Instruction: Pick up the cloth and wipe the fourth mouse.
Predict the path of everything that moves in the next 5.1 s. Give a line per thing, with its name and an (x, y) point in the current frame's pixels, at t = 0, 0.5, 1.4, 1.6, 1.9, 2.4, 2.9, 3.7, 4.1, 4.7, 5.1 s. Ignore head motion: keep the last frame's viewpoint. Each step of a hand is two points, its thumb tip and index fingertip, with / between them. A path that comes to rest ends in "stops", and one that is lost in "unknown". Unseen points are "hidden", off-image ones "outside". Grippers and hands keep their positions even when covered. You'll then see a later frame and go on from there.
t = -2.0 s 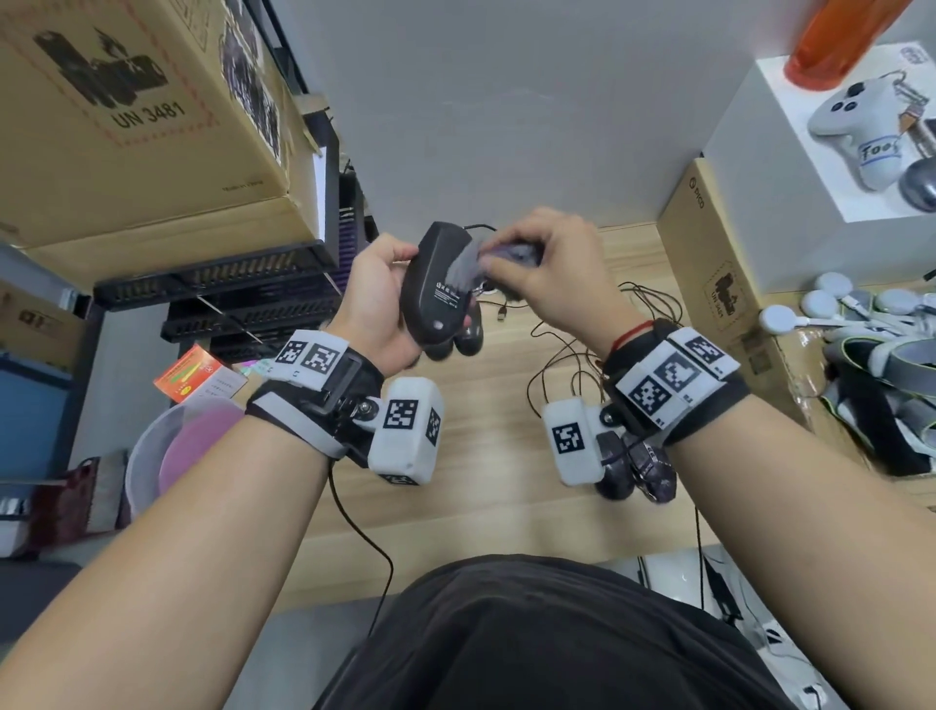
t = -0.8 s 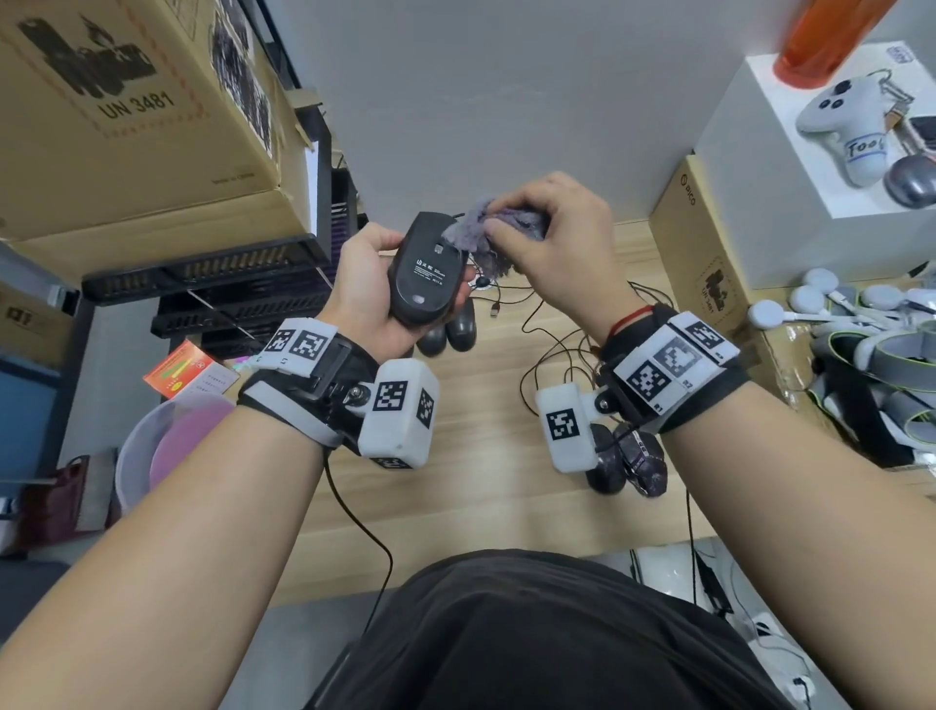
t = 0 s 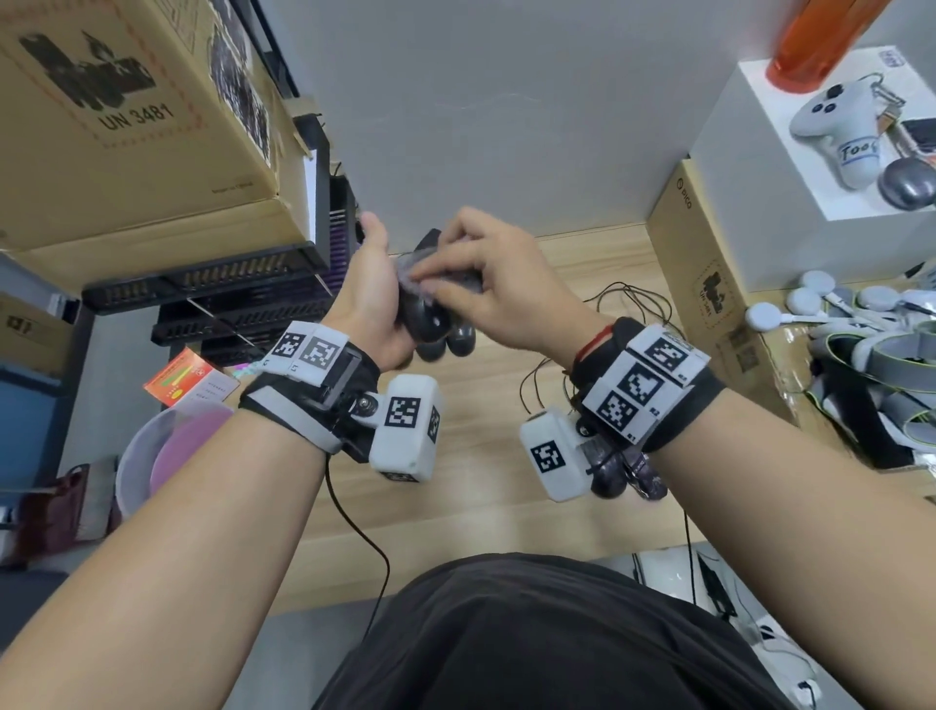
matte black wired mouse: (426, 297) (426, 299) (420, 278) (431, 281) (416, 265) (443, 275) (439, 278) (441, 264) (435, 267) (444, 272) (454, 282)
purple-grey cloth: (431, 274) (438, 271) (444, 281) (470, 232) (464, 249) (526, 245) (486, 254) (479, 253) (474, 260) (527, 223) (462, 274)
left hand: (378, 218)/(472, 269) (366, 202)/(478, 268) (428, 249)/(460, 259) (437, 257)/(455, 255) (416, 245)/(452, 249) (431, 243)/(467, 260) (438, 230)/(445, 257) (427, 234)/(476, 242) (438, 234)/(433, 211) (427, 238)/(445, 221) (448, 247)/(486, 254)
right hand: (422, 281)/(410, 271) (433, 274)/(421, 263) (449, 296)/(451, 274) (459, 231)/(468, 219) (457, 260)/(467, 248) (507, 231)/(517, 231) (497, 264)/(489, 238) (455, 276)/(456, 244) (456, 279)/(446, 258) (534, 244)/(543, 195) (466, 298)/(440, 266)

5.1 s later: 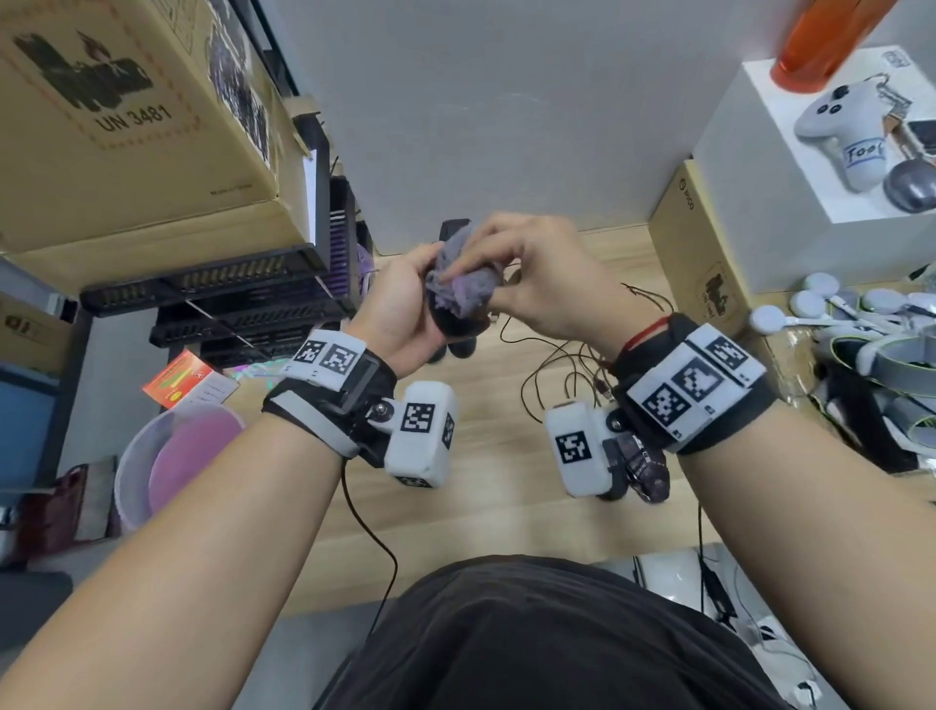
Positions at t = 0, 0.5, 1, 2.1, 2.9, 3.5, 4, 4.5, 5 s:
matte black wired mouse: (455, 285) (465, 279) (467, 290) (478, 241) (493, 234) (471, 303) (510, 317) (501, 314) (491, 325)
purple-grey cloth: (464, 278) (499, 229) (468, 261) (536, 236) (552, 339) (539, 226) (552, 334) (542, 321) (577, 337)
left hand: (449, 250)/(488, 258) (478, 285)/(480, 264) (496, 313)/(487, 294) (469, 223)/(488, 237) (472, 225)/(489, 241) (468, 296)/(469, 298) (509, 309)/(511, 315) (528, 286)/(504, 312) (510, 307)/(481, 322)
right hand: (467, 302)/(441, 271) (486, 247)/(484, 221) (473, 273)/(453, 250) (522, 267)/(527, 240) (522, 311)/(527, 322) (536, 194)/(522, 184) (543, 319)/(536, 316) (531, 321)/(526, 315) (560, 325)/(584, 321)

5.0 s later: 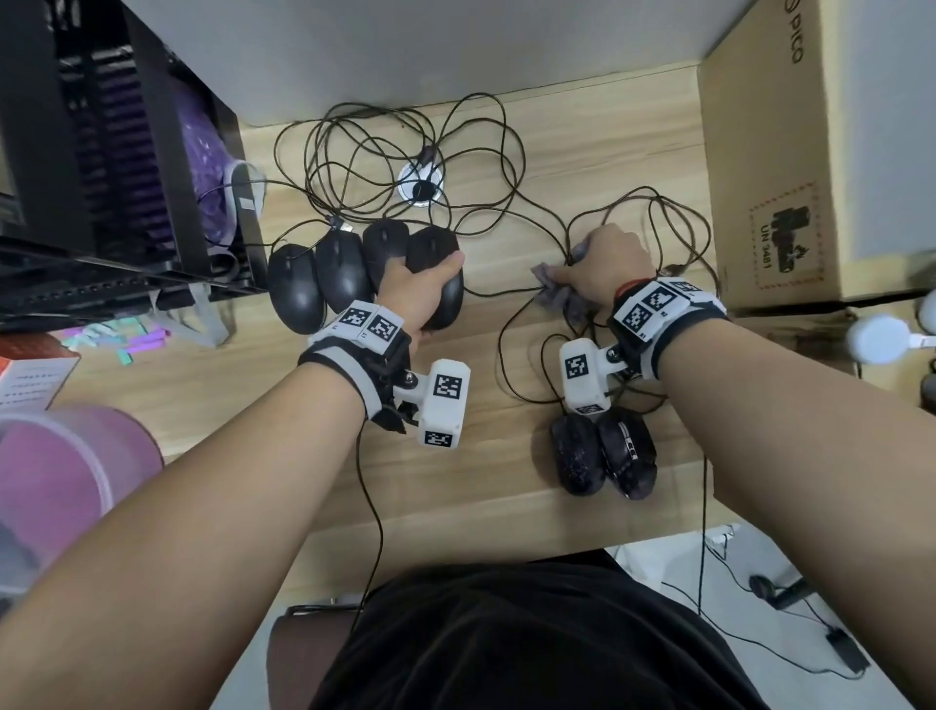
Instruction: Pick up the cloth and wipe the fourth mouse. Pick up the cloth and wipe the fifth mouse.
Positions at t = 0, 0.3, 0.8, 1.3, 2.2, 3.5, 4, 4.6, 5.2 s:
matte black wired mouse: (436, 272) (440, 278) (440, 282) (451, 276) (457, 274) (439, 259) (436, 249) (437, 285) (437, 285)
purple-grey cloth: (563, 288) (560, 279) (526, 226) (531, 250) (571, 339) (592, 387) (576, 377) (597, 437) (587, 439)
left hand: (463, 251)/(423, 260) (463, 257)/(428, 264) (467, 265)/(433, 269) (457, 281)/(443, 276) (488, 313)/(491, 305) (496, 315)/(465, 270) (493, 297)/(472, 259) (567, 474)/(562, 474) (573, 449)/(592, 466)
right hand: (539, 267)/(576, 263) (561, 245)/(580, 218) (518, 168)/(529, 169) (521, 220)/(519, 204) (556, 308)/(557, 301) (570, 359)/(570, 357) (558, 348)/(560, 349) (617, 486)/(609, 425) (594, 475)/(591, 429)

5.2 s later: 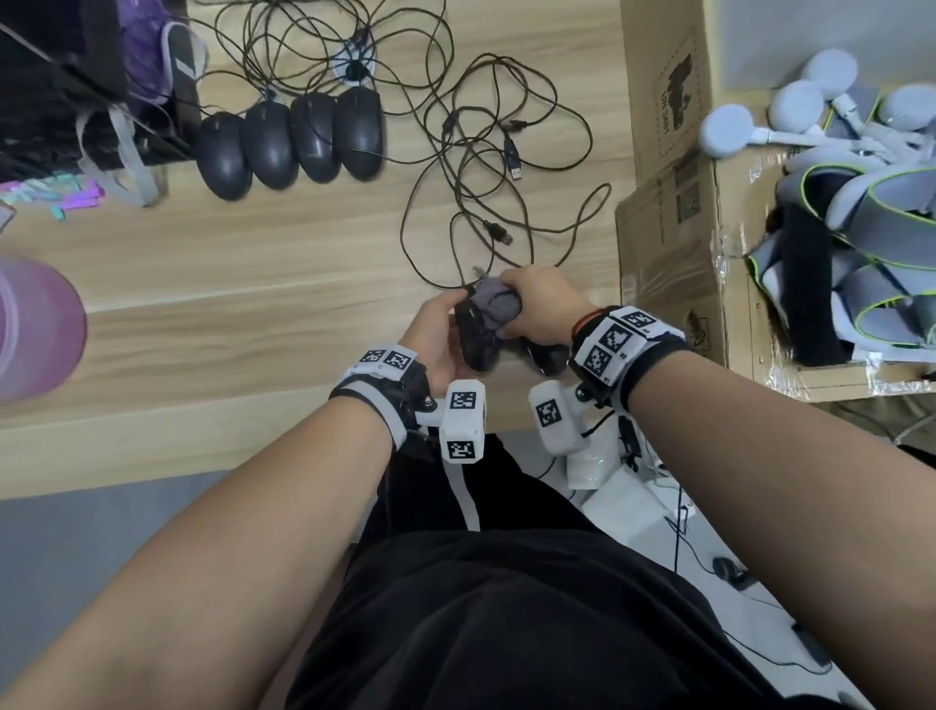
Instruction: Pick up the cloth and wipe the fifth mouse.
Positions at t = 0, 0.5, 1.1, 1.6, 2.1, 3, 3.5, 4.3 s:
purple-grey cloth: (494, 302) (439, 212) outside outside outside outside outside outside
glossy black wired mouse: (477, 334) (406, 251) (232, 64) outside outside outside outside (144, 29)
left hand: (473, 297)/(493, 318) (356, 211)/(411, 230) (145, 1)/(251, 8) outside outside outside outside outside
right hand: (499, 335)/(501, 295) (421, 197)/(448, 240) (159, 16)/outside outside outside outside outside outside

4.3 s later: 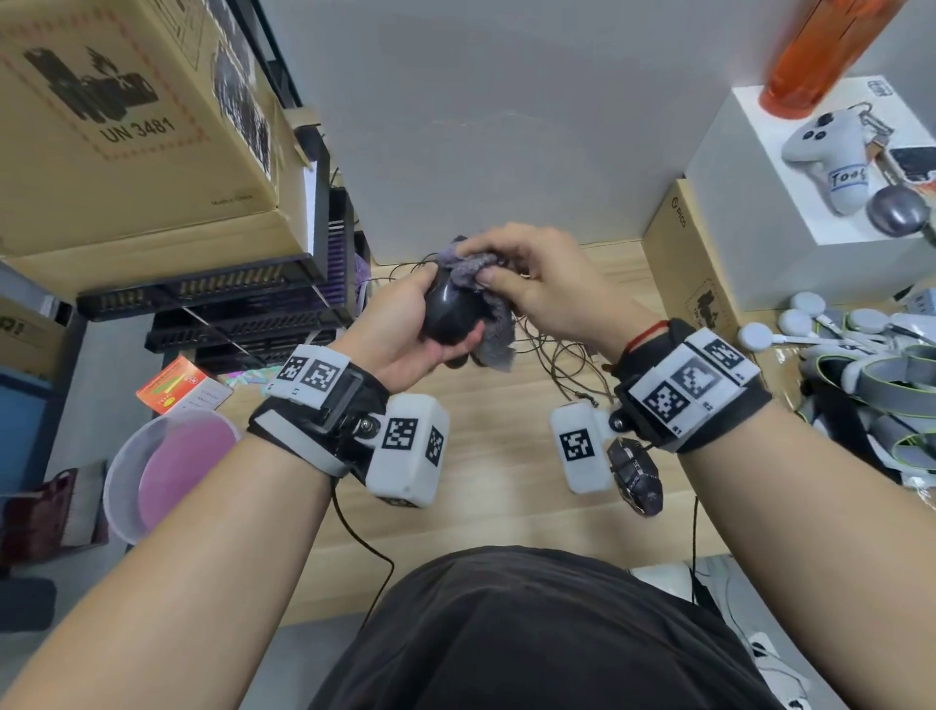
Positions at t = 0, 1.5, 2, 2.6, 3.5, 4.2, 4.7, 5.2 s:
purple-grey cloth: (484, 293) (487, 287) (489, 260) (498, 290) (482, 274) (456, 301) (463, 258) (466, 272)
glossy black wired mouse: (453, 305) (459, 289) (467, 288) (471, 306) (454, 288) (447, 265) (431, 249) (448, 253)
left hand: (444, 268)/(474, 275) (451, 257)/(486, 262) (491, 291)/(464, 231) (493, 327)/(485, 256) (425, 214)/(479, 243) (442, 237)/(490, 265) (420, 224)/(481, 238) (435, 232)/(488, 241)
right hand: (480, 272)/(455, 251) (475, 265)/(468, 245) (488, 259)/(471, 240) (489, 274)/(471, 252) (473, 285)/(458, 257) (455, 325)/(444, 305) (458, 278)/(450, 256) (460, 283)/(449, 256)

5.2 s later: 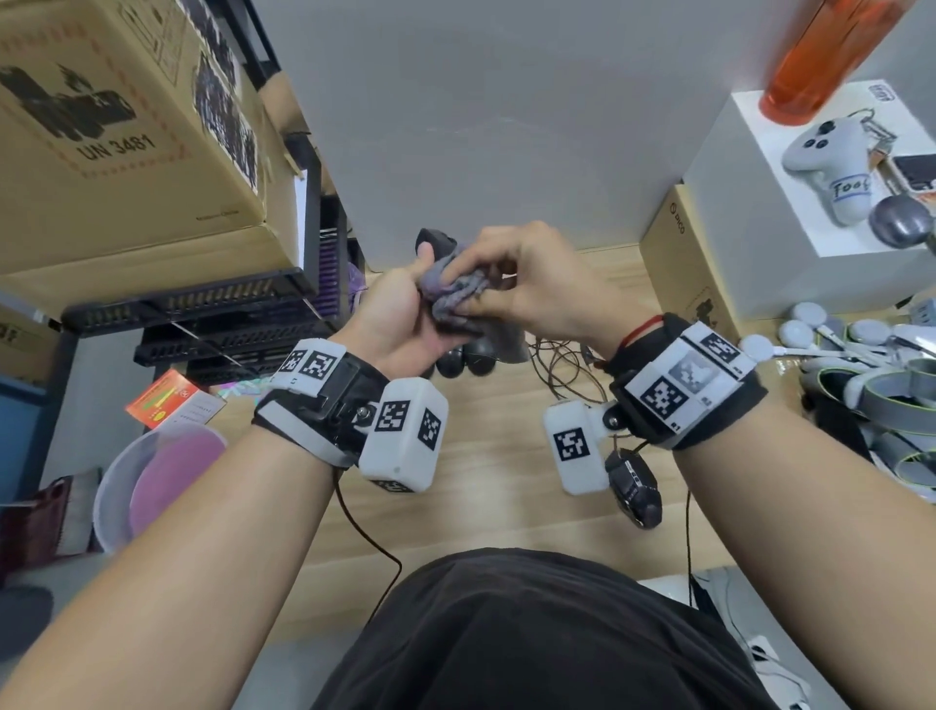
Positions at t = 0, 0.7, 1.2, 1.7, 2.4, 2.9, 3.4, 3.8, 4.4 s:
purple-grey cloth: (458, 293) (471, 300) (544, 199) (508, 254) (477, 247) (446, 234) (448, 251) (468, 243) (469, 237)
glossy black wired mouse: (440, 271) (456, 296) (455, 291) (467, 312) (460, 306) (449, 310) (446, 307) (427, 292) (450, 296)
left hand: (427, 249)/(481, 258) (458, 266)/(493, 268) (427, 248)/(478, 277) (461, 248)/(492, 290) (449, 244)/(482, 277) (405, 225)/(473, 269) (396, 208)/(479, 273) (406, 228)/(459, 258) (424, 216)/(485, 264)
right hand: (452, 304)/(441, 277) (454, 307)/(443, 277) (560, 191)/(566, 185) (475, 266)/(482, 252) (494, 261)/(465, 247) (477, 275)/(450, 272) (468, 267)/(441, 256) (459, 301)/(439, 285) (480, 267)/(462, 255)

